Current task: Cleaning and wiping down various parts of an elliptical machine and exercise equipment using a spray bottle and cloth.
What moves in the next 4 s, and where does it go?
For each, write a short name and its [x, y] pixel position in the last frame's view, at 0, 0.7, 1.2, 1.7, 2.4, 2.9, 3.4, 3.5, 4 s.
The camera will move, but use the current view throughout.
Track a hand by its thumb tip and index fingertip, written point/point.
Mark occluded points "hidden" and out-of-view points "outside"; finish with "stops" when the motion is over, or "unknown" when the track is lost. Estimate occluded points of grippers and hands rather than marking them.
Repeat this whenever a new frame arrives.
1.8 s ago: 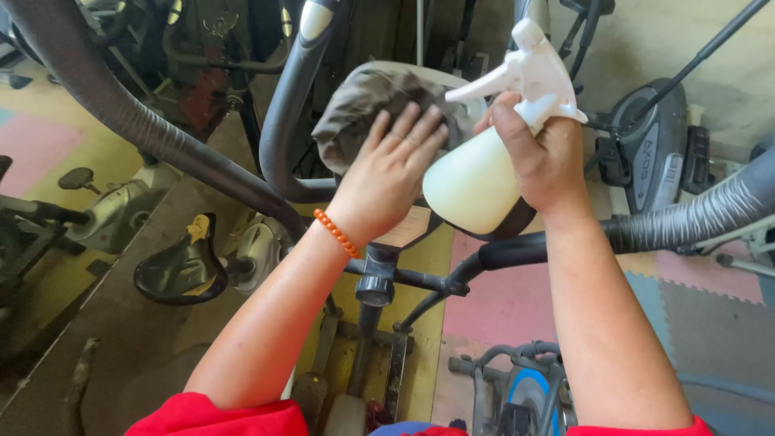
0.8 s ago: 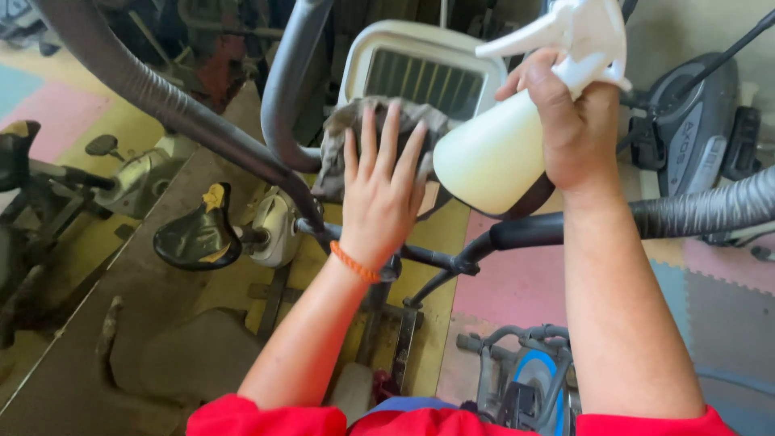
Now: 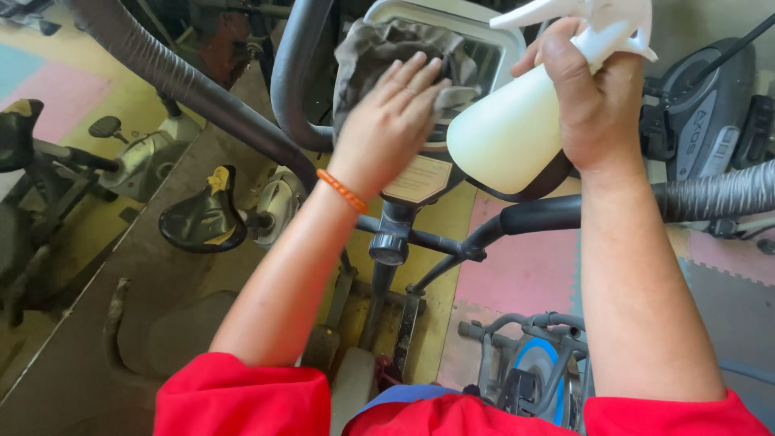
white spray bottle: [535, 111] [535, 103] [547, 189] [531, 261] [497, 237] [462, 212] [440, 206] [429, 207] [421, 220]
gray cleaning cloth: [400, 67] [373, 120] [405, 183] [512, 310] [482, 328] [508, 296] [557, 86] [536, 97] [503, 213]
left hand: [435, 106]/[443, 77] [409, 158]/[400, 129] [439, 227]/[437, 218] [504, 287]/[513, 273] [497, 286]/[512, 274] [496, 266]/[504, 234] [451, 231]/[490, 212] [442, 223]/[474, 204] [434, 245]/[467, 247]
right hand: [554, 43]/[540, 62] [566, 37]/[549, 29] [575, 166]/[553, 147] [505, 253]/[514, 226] [479, 232]/[500, 192] [536, 270]/[541, 254] [551, 98]/[561, 66] [537, 118]/[545, 75] [485, 234]/[484, 210]

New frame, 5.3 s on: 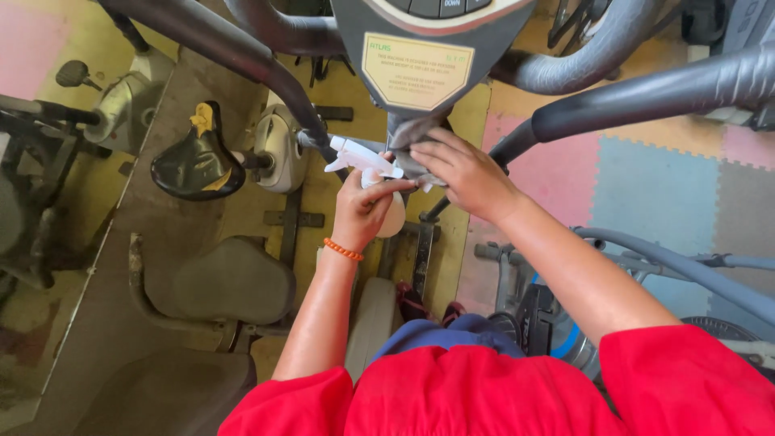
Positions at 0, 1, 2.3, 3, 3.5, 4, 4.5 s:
white spray bottle: [377, 182] [371, 194] [375, 189] [373, 183] [388, 191] [409, 167] [434, 166]
gray cleaning cloth: [417, 151] [441, 167] [443, 190] [431, 133] [446, 176] [465, 165] [448, 204]
left hand: [392, 188]/[413, 184] [393, 197]/[409, 196] [391, 197]/[409, 198] [390, 195]/[407, 195] [408, 199]/[433, 203] [425, 177]/[451, 172] [450, 203]/[494, 168]
right hand: [426, 165]/[411, 146] [463, 172]/[440, 149] [455, 172]/[455, 153] [451, 100]/[458, 101] [450, 175]/[462, 146] [469, 171]/[476, 147] [415, 227]/[436, 164]

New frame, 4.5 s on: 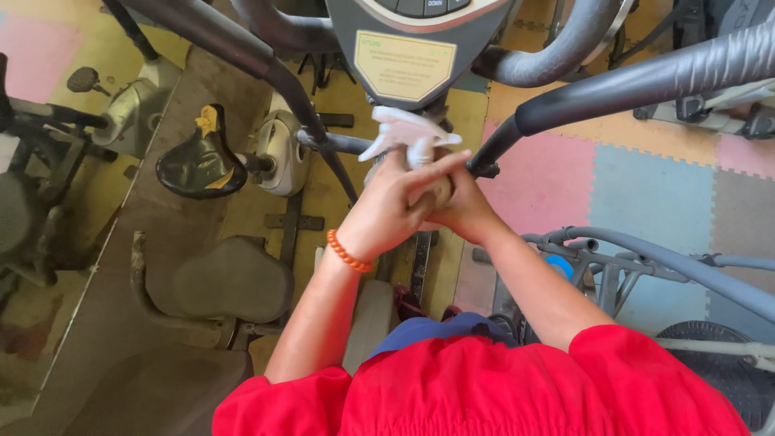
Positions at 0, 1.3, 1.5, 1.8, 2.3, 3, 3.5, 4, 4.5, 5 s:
white spray bottle: [418, 155] [460, 180] [455, 173] [453, 180] [462, 193] [463, 214] [445, 217] [477, 210] [504, 247] [509, 261]
gray cleaning cloth: [434, 194] [357, 70] [359, 78] [359, 122] [355, 92] [350, 149] [344, 138] [401, 112] [398, 94] [393, 97]
left hand: [432, 189]/[470, 153] [380, 85]/[372, 60] [379, 102]/[362, 79] [372, 145]/[367, 150] [372, 125]/[368, 133] [364, 171]/[350, 152] [365, 166]/[341, 142] [409, 149]/[405, 112] [434, 119]/[440, 90] [426, 106]/[433, 72]
right hand: [402, 215]/[423, 155] [449, 212]/[460, 154] [442, 207]/[460, 146] [428, 208]/[456, 156] [446, 183]/[469, 153] [434, 202]/[443, 192] [418, 206]/[427, 180] [457, 204]/[457, 173] [485, 245]/[485, 219] [492, 257]/[490, 231]

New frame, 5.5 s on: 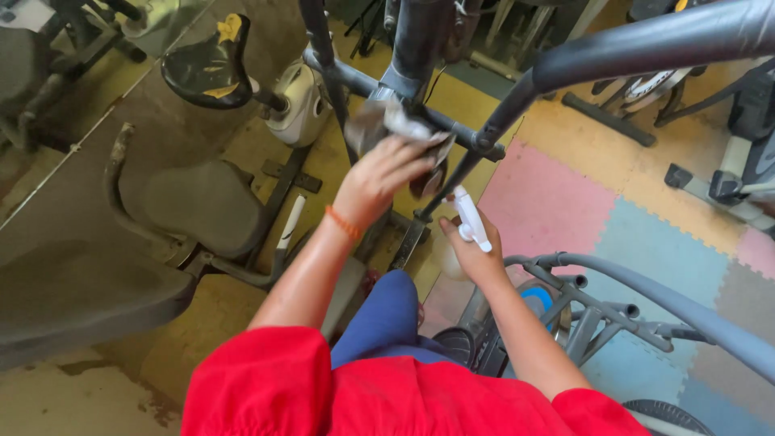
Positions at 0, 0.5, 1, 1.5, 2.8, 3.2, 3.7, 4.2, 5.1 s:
white spray bottle: [465, 236] [432, 218] [481, 196] [491, 169] [487, 156] [489, 160] [545, 225] [523, 254] [533, 321]
gray cleaning cloth: [402, 139] [372, 139] [396, 142] [388, 158] [386, 165] [406, 162] [521, 195] [506, 213] [536, 273]
left hand: [403, 163]/[433, 154] [375, 154]/[359, 141] [394, 144]/[381, 126] [387, 175]/[384, 154] [377, 170]/[373, 163] [402, 178]/[394, 157] [515, 217]/[518, 179] [493, 240]/[497, 213] [521, 306]/[537, 269]
right hand: [442, 220]/[448, 205] [411, 215]/[421, 196] [450, 175]/[460, 151] [481, 150]/[470, 126] [479, 138]/[465, 119] [479, 148]/[464, 129] [530, 203]/[543, 178] [502, 241]/[527, 211] [524, 305]/[551, 283]

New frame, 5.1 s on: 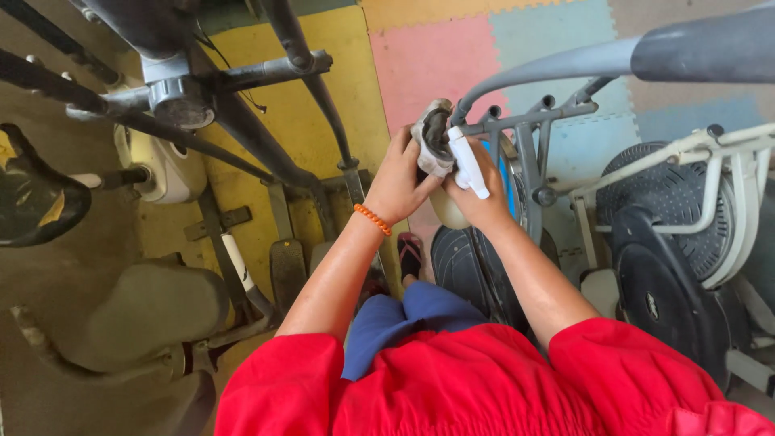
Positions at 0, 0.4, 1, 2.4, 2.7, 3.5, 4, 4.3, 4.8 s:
white spray bottle: [460, 179] [458, 170] [493, 67] [449, 3] outside [469, 109] [511, 218] [579, 226] [659, 249]
gray cleaning cloth: [434, 138] [435, 133] [471, 15] outside outside [470, 54] [520, 177] [601, 191] [692, 216]
left hand: [443, 175]/[431, 135] [440, 171]/[426, 152] [474, 52]/[463, 26] outside outside [496, 49]/[477, 43] [537, 218]/[520, 147] [607, 239]/[618, 172] [691, 255]/[715, 222]
right hand: [445, 172]/[449, 137] [436, 157]/[448, 133] [463, 57]/[469, 20] outside outside [443, 86]/[467, 58] [510, 191]/[519, 174] [575, 208]/[604, 183] [656, 226]/[666, 235]

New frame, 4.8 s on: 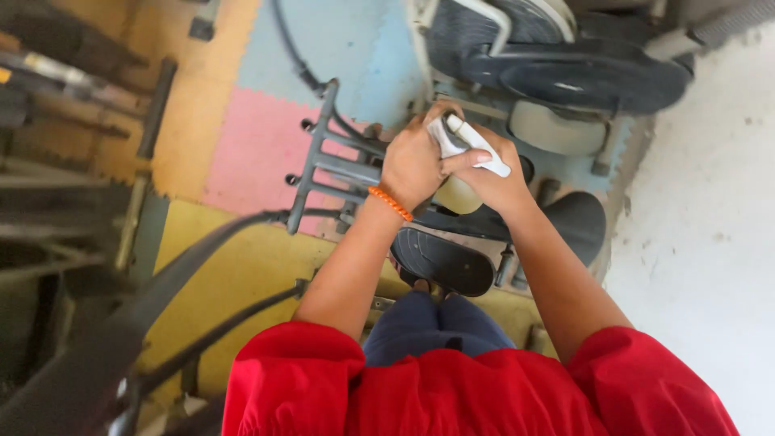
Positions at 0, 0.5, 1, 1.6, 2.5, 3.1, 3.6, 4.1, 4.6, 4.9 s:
white spray bottle: [466, 170] [562, 188] [635, 216] outside [767, 239] [707, 216] [621, 215] [650, 240] [647, 253] [666, 268]
gray cleaning cloth: [443, 136] [559, 136] [599, 148] [639, 159] [672, 179] [588, 161] [495, 236] [423, 434] [448, 344] [469, 285]
left hand: [479, 159]/[460, 116] [588, 147]/[575, 139] [620, 148]/[630, 107] [619, 171]/[668, 119] [666, 181]/[687, 156] [580, 113]/[574, 108] [459, 207]/[445, 214] outside [442, 359]/[430, 357] [457, 295]/[449, 294]
right hand: [442, 162]/[457, 154] [543, 175]/[556, 156] [625, 197]/[635, 172] [774, 210]/outside [751, 214]/[767, 194] [692, 199]/[702, 175] [602, 202]/[591, 178] [623, 234]/[608, 227] [609, 251]/[597, 237] [626, 268]/[617, 256]

